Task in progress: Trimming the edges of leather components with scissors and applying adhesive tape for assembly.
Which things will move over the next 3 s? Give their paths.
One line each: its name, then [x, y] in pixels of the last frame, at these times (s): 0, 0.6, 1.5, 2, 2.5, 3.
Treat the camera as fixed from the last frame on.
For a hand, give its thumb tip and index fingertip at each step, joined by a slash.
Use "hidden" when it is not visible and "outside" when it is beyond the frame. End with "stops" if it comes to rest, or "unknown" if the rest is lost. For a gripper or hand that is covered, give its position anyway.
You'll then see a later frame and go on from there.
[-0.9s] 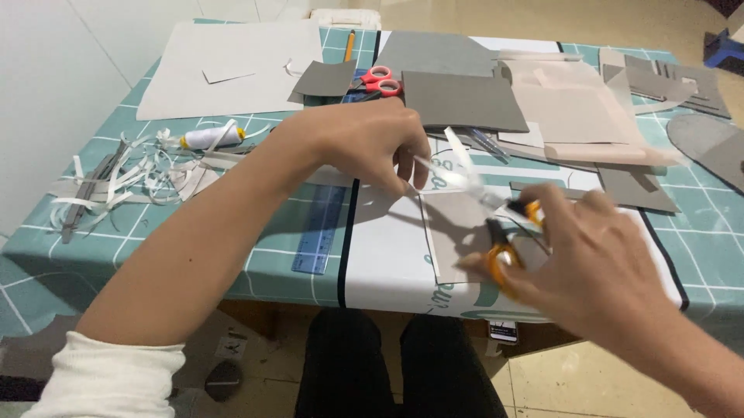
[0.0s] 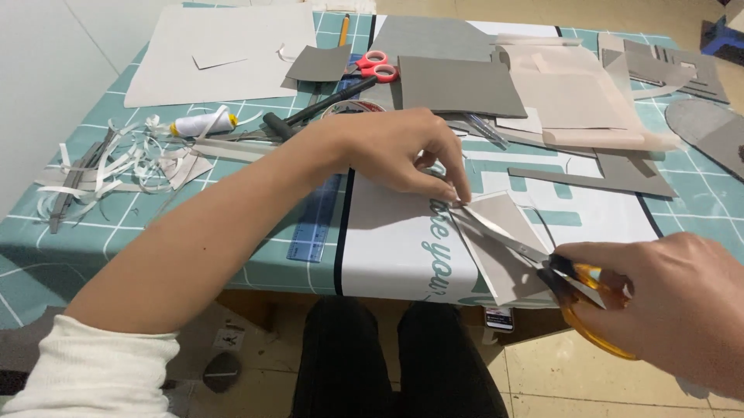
orange-handled scissors: [546, 264] [527, 267] [524, 272] [577, 194] [562, 194] [545, 171]
thin white tape strip: [477, 216] [461, 204] [464, 196] [438, 123] [422, 122] outside
left hand: [455, 197]/[467, 204] [466, 193]/[476, 199] [473, 190]/[476, 194] [433, 100]/[474, 97] [416, 109]/[439, 110] outside
right hand: [570, 294]/[566, 282] [559, 306]/[577, 303] [570, 319]/[564, 293] [579, 234]/[594, 194] [571, 215]/[596, 173] [479, 237]/[479, 218]

